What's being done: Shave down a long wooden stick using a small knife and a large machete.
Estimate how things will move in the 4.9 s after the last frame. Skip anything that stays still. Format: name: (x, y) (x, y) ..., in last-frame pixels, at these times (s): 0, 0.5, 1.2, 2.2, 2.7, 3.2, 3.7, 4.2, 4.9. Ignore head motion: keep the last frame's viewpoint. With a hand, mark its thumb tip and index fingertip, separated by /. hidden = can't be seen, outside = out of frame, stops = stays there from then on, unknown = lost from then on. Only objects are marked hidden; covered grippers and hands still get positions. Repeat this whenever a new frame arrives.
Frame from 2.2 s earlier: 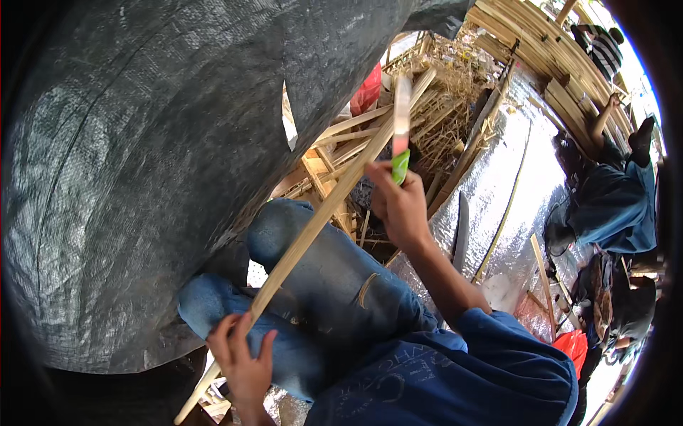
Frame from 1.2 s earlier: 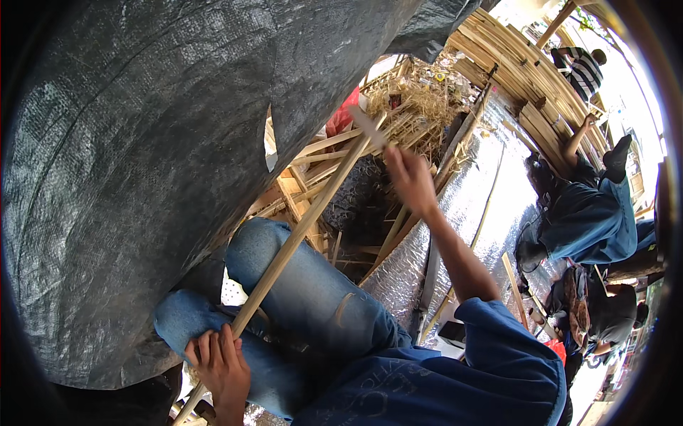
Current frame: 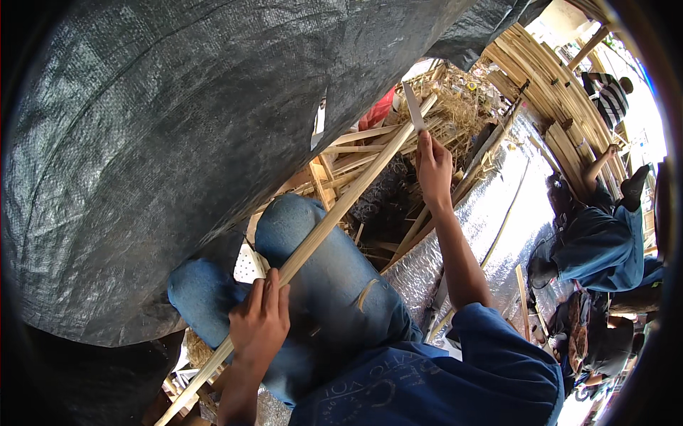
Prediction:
long wooden stick: (304, 250) (318, 238) (321, 230) (343, 254) (346, 262) (345, 270) (339, 279) stops
small green-handled knife: (419, 126) (405, 182) (376, 174) (432, 144) (392, 225) (395, 217) (362, 273) (425, 154) (373, 255)
left hand: (284, 288)/(271, 271) (293, 279)/(285, 271) (293, 271)/(282, 263) (301, 319)/(290, 322) (307, 326)/(296, 326) (309, 334)/(298, 335) (314, 325)/(305, 325) (305, 361)/(290, 352) (326, 328)/(312, 318)
right hand: (426, 131)/(416, 150) (410, 187)/(400, 206) (387, 185)/(383, 204) (434, 158)/(427, 180) (407, 231)/(409, 241) (410, 226)/(408, 243) (377, 278)/(381, 277) (426, 176)/(420, 199) (382, 254)/(386, 248)

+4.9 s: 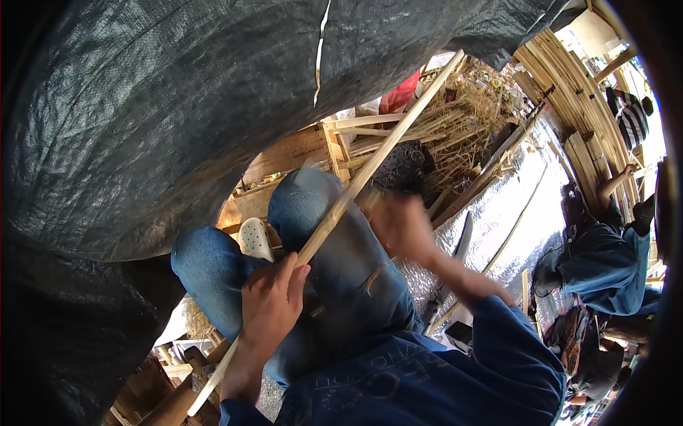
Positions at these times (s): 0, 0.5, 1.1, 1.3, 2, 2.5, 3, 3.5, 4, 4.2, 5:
long wooden stick: (326, 226) (323, 239) (329, 233) (323, 217) (313, 236) (326, 227) (337, 239) (347, 242) stops
small green-handled knife: (361, 202) (404, 142) (344, 236) (336, 209) (450, 124) (359, 203) (357, 241) (456, 139) (358, 258) (344, 254) (340, 262)
left hand: (306, 271)/(294, 259) (309, 272)/(299, 261) (318, 258)/(306, 261) (313, 246)/(301, 253) (197, 323)/(190, 331) (288, 285)/(291, 263) (294, 287)/(281, 291) (309, 297)/(293, 303) (309, 297)/(295, 309) stops
right hand: (368, 199)/(376, 200) (394, 171)/(396, 184) (358, 240)/(361, 231) (358, 215)/(365, 232) (434, 134)/(427, 132) (372, 225)/(377, 205) (374, 264)/(378, 255) (453, 166)/(460, 173) (380, 272)/(381, 263) (365, 268)/(369, 259) (367, 274)/(371, 264)

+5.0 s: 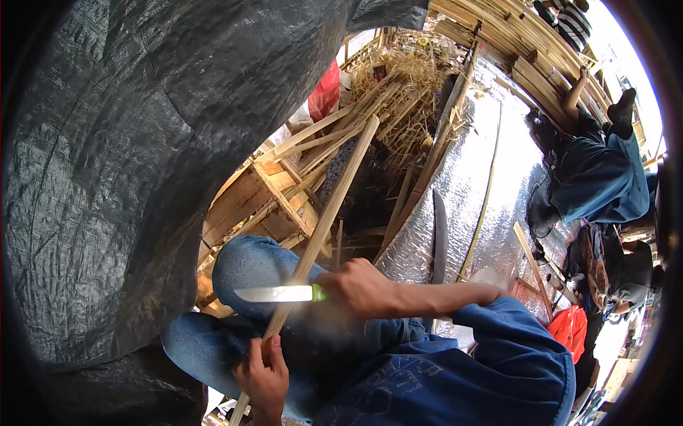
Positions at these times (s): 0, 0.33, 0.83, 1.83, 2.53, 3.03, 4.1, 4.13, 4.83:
long wooden stick: (303, 269) (303, 282) (303, 268) (274, 290) (270, 301) (279, 290) stops
small green-handled knife: (297, 293) (402, 100) (295, 287) (356, 146) (323, 189) (312, 242) (331, 234) (319, 251) (310, 266)
left hand: (275, 337)/(270, 349) (278, 336)/(269, 349) (276, 331)/(271, 340) (269, 335)/(254, 335) (275, 297)/(265, 313) (287, 292)/(277, 304) (291, 294)/(281, 313) (292, 292)/(282, 311) (291, 289)/(280, 304)
right hand: (328, 295)/(328, 284) (408, 115)/(409, 127) (331, 298)/(330, 292) (324, 163)/(310, 180) (345, 212)/(351, 211) (336, 253)/(338, 255) (352, 234)/(359, 239) (339, 268)/(345, 267) (330, 282)/(338, 280)

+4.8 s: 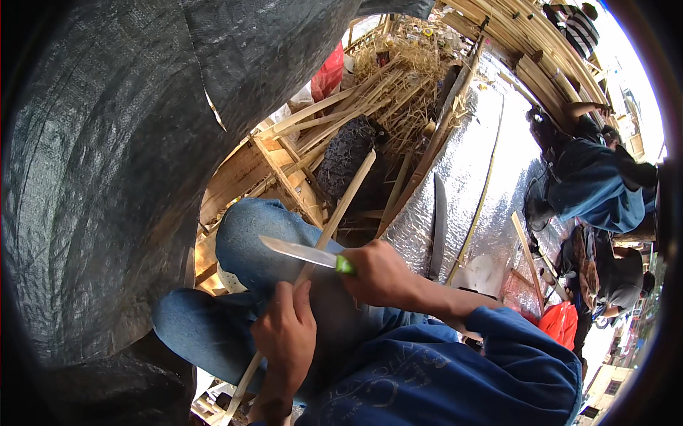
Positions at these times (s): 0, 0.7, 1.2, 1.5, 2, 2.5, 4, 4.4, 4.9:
long wooden stick: (297, 285) (290, 277) (275, 272) (268, 260) (264, 264) (266, 262) (280, 268) (284, 269) (273, 262)
small green-handled knife: (322, 258) (322, 246) (389, 136) (300, 222) (382, 127) (324, 169) (357, 147) (373, 138) (366, 108)
left hand: (307, 283)/(295, 298) (291, 271)/(286, 297) (277, 264)/(273, 288) (271, 254)/(265, 276) (268, 255)/(265, 275) (272, 256)/(265, 273) (286, 269)/(277, 285) (289, 268)/(279, 287) (274, 294)/(260, 300)
right hand: (344, 274)/(350, 272) (341, 262)/(334, 248) (382, 149)/(389, 162) (325, 233)/(319, 224) (378, 138)/(386, 151) (341, 187)/(345, 189) (364, 170)/(370, 178) (366, 149)/(362, 173) (327, 130)/(310, 144)

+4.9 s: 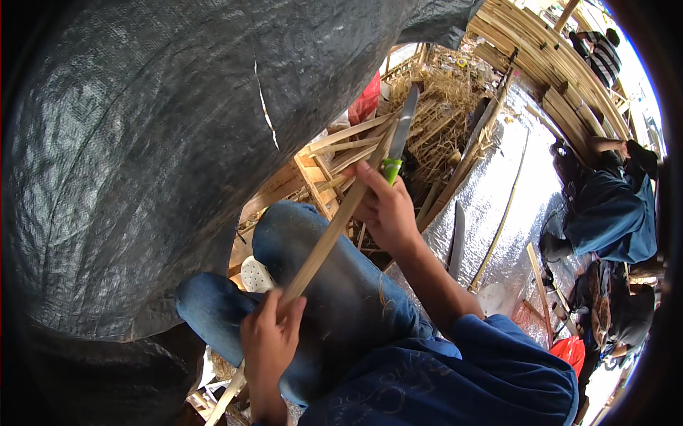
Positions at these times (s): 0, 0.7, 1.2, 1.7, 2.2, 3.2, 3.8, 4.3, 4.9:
long wooden stick: (306, 273) (287, 265) (255, 285) (266, 284) (295, 261) (314, 241) (319, 238) (313, 258) (312, 270)
small green-handled knife: (398, 145) (471, 98) (440, 106) (443, 127) (425, 183) (331, 219) (335, 267) (329, 275) (322, 264)
left hand: (302, 302)/(288, 306) (180, 352)/(182, 360) (159, 366)/(167, 377) (176, 347)/(181, 362) (205, 345)/(190, 352) (300, 293)/(294, 311) (307, 314)/(304, 318) (308, 326)/(302, 334) (305, 315)/(296, 323)
right hand: (364, 162)/(348, 173) (454, 95)/(439, 98) (423, 107)/(406, 107) (451, 102)/(437, 101) (426, 171)/(417, 178) (344, 225)/(347, 223) (351, 268)/(343, 254) (343, 258)/(349, 256) (334, 247)/(350, 257)

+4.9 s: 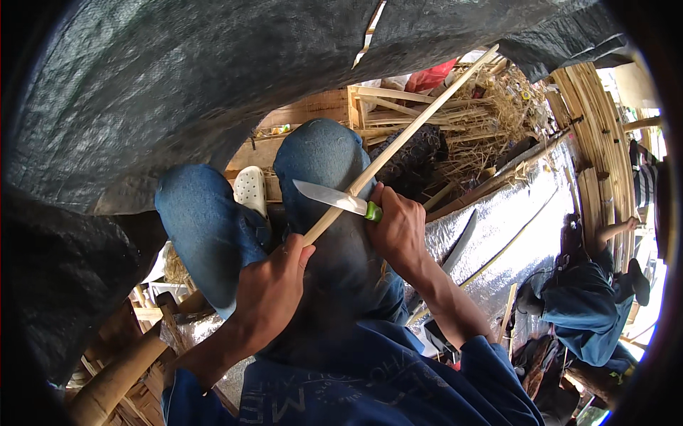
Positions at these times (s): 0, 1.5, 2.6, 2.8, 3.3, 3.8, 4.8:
long wooden stick: (341, 203) (337, 233) (314, 276) (296, 306) (274, 314) (278, 297) (283, 274)
small green-handled knife: (349, 202) (346, 203) (359, 232) (381, 211) (392, 209) (383, 206) (375, 214)
left hand: (311, 250)/(297, 254) (298, 307)/(288, 315) (283, 324)/(274, 323) (265, 355)/(259, 355) (235, 372)/(234, 368) (243, 344)/(235, 345) (240, 317)/(233, 333)
right hand: (371, 190)/(381, 208) (372, 225)/(367, 206) (381, 241)/(382, 234) (401, 223)/(401, 221) (406, 231)/(403, 218) (398, 218)/(400, 222) (384, 220)/(385, 221)

